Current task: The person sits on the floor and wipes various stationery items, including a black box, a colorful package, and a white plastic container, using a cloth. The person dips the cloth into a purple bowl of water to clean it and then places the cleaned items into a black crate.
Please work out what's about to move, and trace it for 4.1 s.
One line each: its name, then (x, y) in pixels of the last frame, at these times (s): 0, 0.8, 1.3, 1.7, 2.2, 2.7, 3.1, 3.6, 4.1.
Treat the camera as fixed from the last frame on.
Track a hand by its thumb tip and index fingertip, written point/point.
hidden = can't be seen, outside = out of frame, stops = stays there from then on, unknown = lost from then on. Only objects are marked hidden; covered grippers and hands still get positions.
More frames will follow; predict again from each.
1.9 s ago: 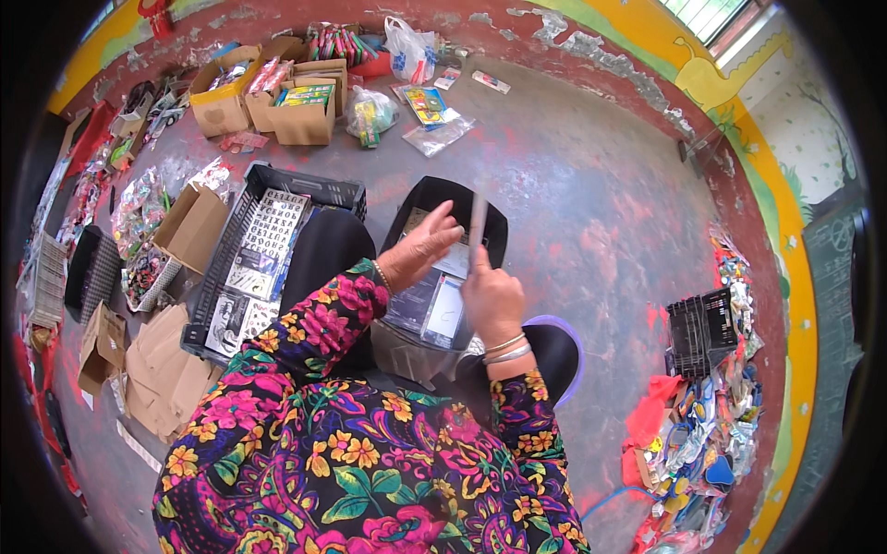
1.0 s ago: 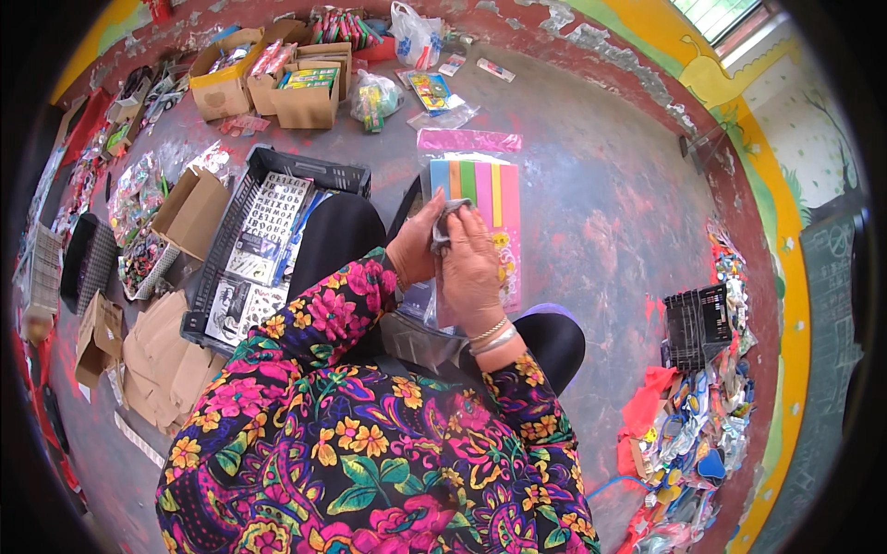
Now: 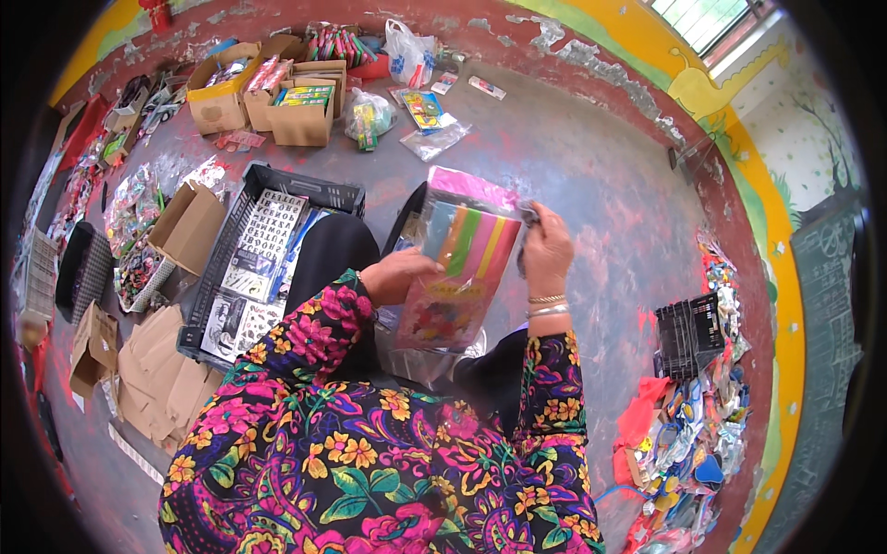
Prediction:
pink packet of colored paper strips: (460, 263) (396, 202) (431, 200) (443, 198) (469, 258) (463, 265) (529, 254) (473, 255) (447, 309)
grey cloth: (527, 235) (478, 310) (483, 326) (485, 324) (510, 325) (507, 330) (518, 314) (483, 306) (462, 348)
left hand: (430, 274)/(440, 266) (366, 183)/(393, 171) (414, 202)/(434, 192) (436, 234)/(443, 218) (442, 275)/(453, 266) (442, 273)/(452, 263) (408, 213)/(417, 206) (367, 257)/(381, 247) (382, 288)/(399, 271)
right hand: (539, 226)/(537, 204) (487, 278)/(464, 269) (495, 276)/(489, 277) (502, 277)/(489, 271) (513, 290)/(507, 283) (507, 291)/(504, 288) (536, 283)/(534, 276) (488, 282)/(483, 276) (462, 327)/(460, 327)

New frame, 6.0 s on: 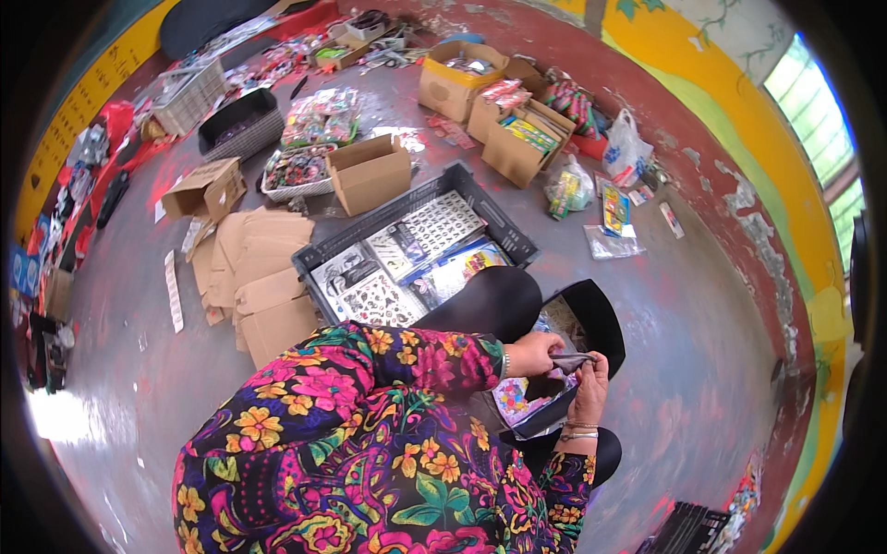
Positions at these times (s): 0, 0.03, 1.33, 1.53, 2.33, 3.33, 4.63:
grey cloth: (570, 361) (570, 363) (572, 363) (552, 371) (588, 372) (611, 377) (568, 358)
left hand: (553, 366)/(562, 349) (550, 366)/(560, 353) (562, 358)/(567, 356) (566, 365)/(574, 363) (532, 416)/(544, 416) (560, 341)/(564, 353) (566, 350)/(582, 325)
right hand: (587, 359)/(589, 352) (588, 361)/(591, 353) (583, 372)/(578, 371) (542, 377)/(536, 375) (562, 356)/(571, 355) (580, 363)/(604, 339) (606, 367)/(605, 362)

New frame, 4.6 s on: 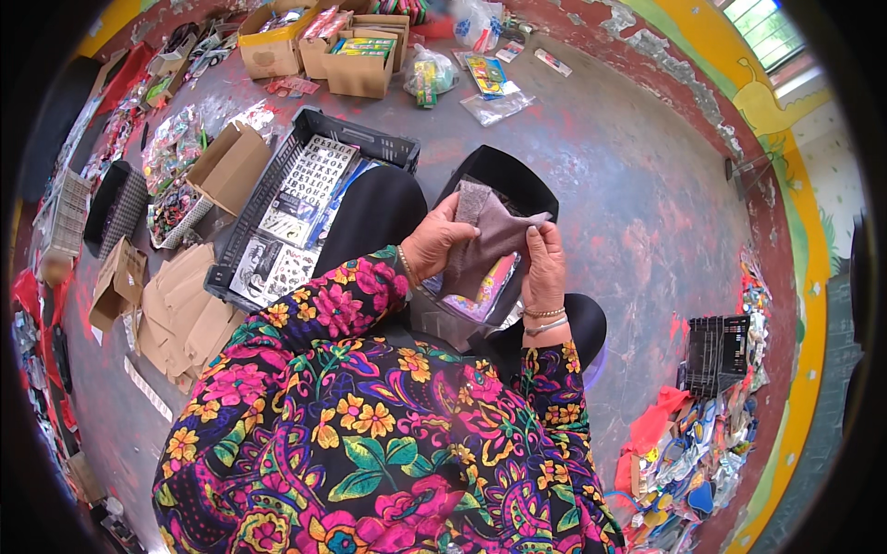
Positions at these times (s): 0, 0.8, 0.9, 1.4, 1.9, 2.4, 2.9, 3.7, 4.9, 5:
grey cloth: (485, 238) (505, 230) (503, 225) (519, 240) (528, 258) (584, 266) (579, 278) (571, 272) (534, 250) (529, 250)
blue illustrated card pack: (329, 221) (329, 221) (329, 221) (329, 221) (329, 221) (329, 221) (329, 221) (325, 232) (555, 224) (548, 224)
left hand: (477, 231)/(484, 198) (470, 216)/(478, 192) (470, 222)/(481, 201) (476, 220)/(482, 218) (512, 333)/(541, 324) (287, 202)/(294, 199) (350, 248)/(350, 256) (328, 249)/(328, 246) (507, 247)/(519, 237) (501, 242)/(513, 233)
right hand: (530, 229)/(528, 224) (536, 252)/(543, 225) (544, 252)/(546, 231) (569, 238)/(565, 233) (532, 246)/(518, 235) (567, 244)/(585, 214) (546, 275)/(585, 248) (545, 262)/(575, 241) (545, 243)/(538, 232) (551, 237)/(540, 226)

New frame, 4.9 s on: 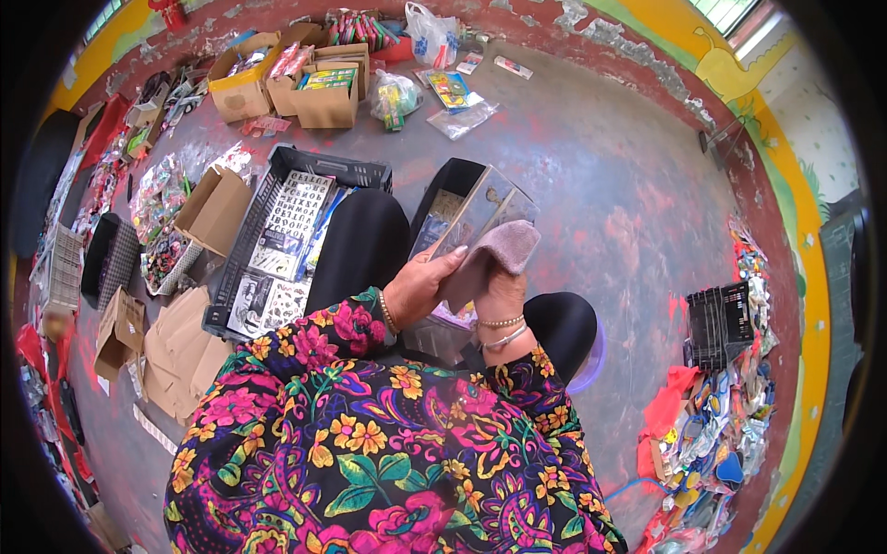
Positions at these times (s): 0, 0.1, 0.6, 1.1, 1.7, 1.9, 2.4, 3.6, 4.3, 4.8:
grey cloth: (496, 256) (492, 257) (484, 245) (500, 225) (536, 244) (473, 268) (537, 239) (490, 207) (454, 182) (427, 164)
blue illustrated card pack: (478, 222) (476, 223) (456, 212) (465, 279) (483, 225) (447, 232) (428, 231) (440, 248) (466, 146) (490, 176)
left hand: (460, 257)/(474, 245) (454, 253)/(468, 242) (436, 229)/(463, 221) (443, 254)/(478, 257) (407, 208)/(430, 220) (416, 200)/(458, 211) (387, 190)/(442, 194) (430, 225)/(453, 214) (431, 124)/(459, 121) (408, 124)/(428, 127)
right hand: (506, 247)/(499, 238) (513, 240)/(501, 232) (501, 241)/(476, 225) (479, 233)/(487, 215) (537, 239)/(531, 228) (479, 275)/(478, 255) (533, 248)/(539, 225) (497, 214)/(495, 195) (515, 121)/(499, 123) (521, 187)/(519, 180)

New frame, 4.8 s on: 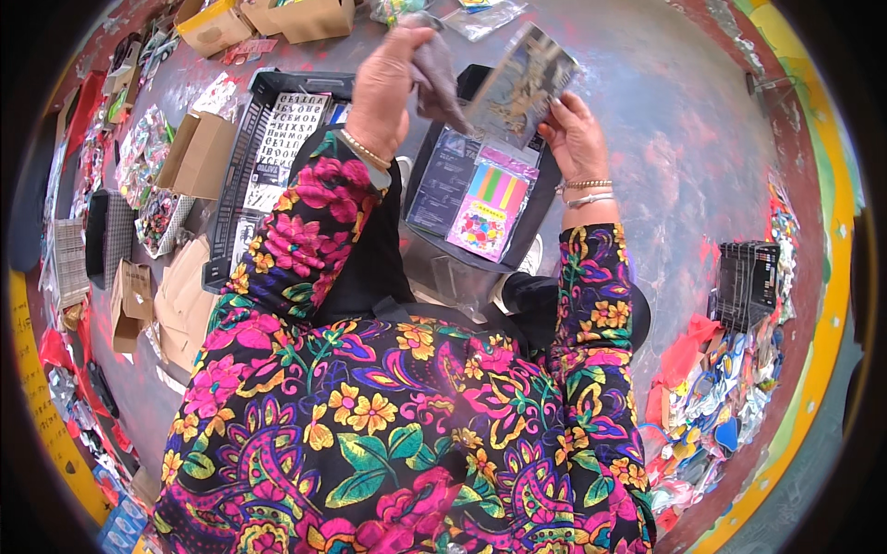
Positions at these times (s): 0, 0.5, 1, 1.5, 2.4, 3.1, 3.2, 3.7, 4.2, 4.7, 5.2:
grey cloth: (435, 72) (456, 67) (476, 67) (470, 73) (523, 134) (433, 98) (476, 109) (555, 150) (581, 174) (573, 170) (566, 175)
blue illustrated card pack: (521, 87) (455, 201) (460, 203) (438, 202) stops
yellow and blue plastic packet: hidden hidden hidden hidden (306, 158) (306, 158) (306, 158) (306, 158) (306, 158) (310, 144) (251, 89)
left hand: (406, 24)/(435, 26) (403, 24)/(456, 25) (414, 23)/(474, 33) (419, 43)/(464, 43) (478, 109)/(483, 60) (507, 110)/(527, 85) (552, 155)/(576, 127) (483, 202)/(511, 176) (320, 206)/(321, 210) (324, 183)/(324, 183) (286, 115)/(287, 93)
right hand: (554, 101)/(552, 93) (463, 218)/(462, 214) (467, 222)/(470, 222) (469, 235)/(465, 230) (552, 131)/(529, 119) (538, 141)/(521, 142) (535, 151)/(515, 142) (543, 143)/(531, 127) (559, 136)/(554, 110) (547, 142)/(538, 118) (539, 159)/(533, 139)

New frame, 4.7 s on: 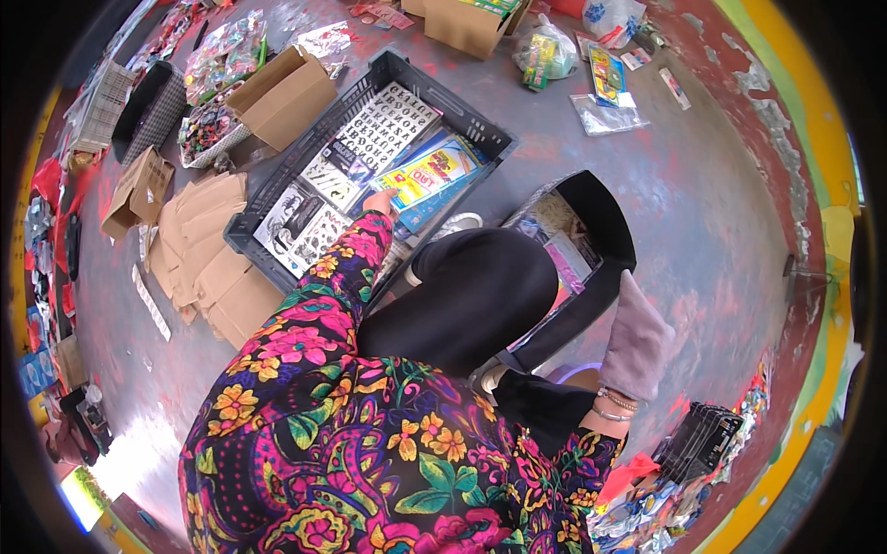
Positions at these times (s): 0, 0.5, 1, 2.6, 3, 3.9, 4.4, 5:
grey cloth: (636, 341) (623, 328) (655, 329) (621, 315) (637, 321) (612, 282) (577, 285) (619, 285)
yellow and blue plastic packet: (424, 176) (491, 196) (643, 375) (665, 418) (653, 419) (615, 435) (673, 335) (651, 364)
left hand: (394, 189)/(392, 189) (415, 131)/(426, 107) (637, 251)/(663, 224) (610, 320)/(613, 306) (594, 326)/(601, 314) (584, 332)/(609, 323) (601, 214)/(618, 227) (613, 223)/(636, 243)
right hand: (630, 307)/(635, 282) (610, 305)/(615, 284) (658, 302)/(650, 276) (625, 284)/(630, 275) (632, 294)/(639, 290) (649, 287)/(639, 254) (589, 276)/(575, 238) (602, 262)/(615, 259)

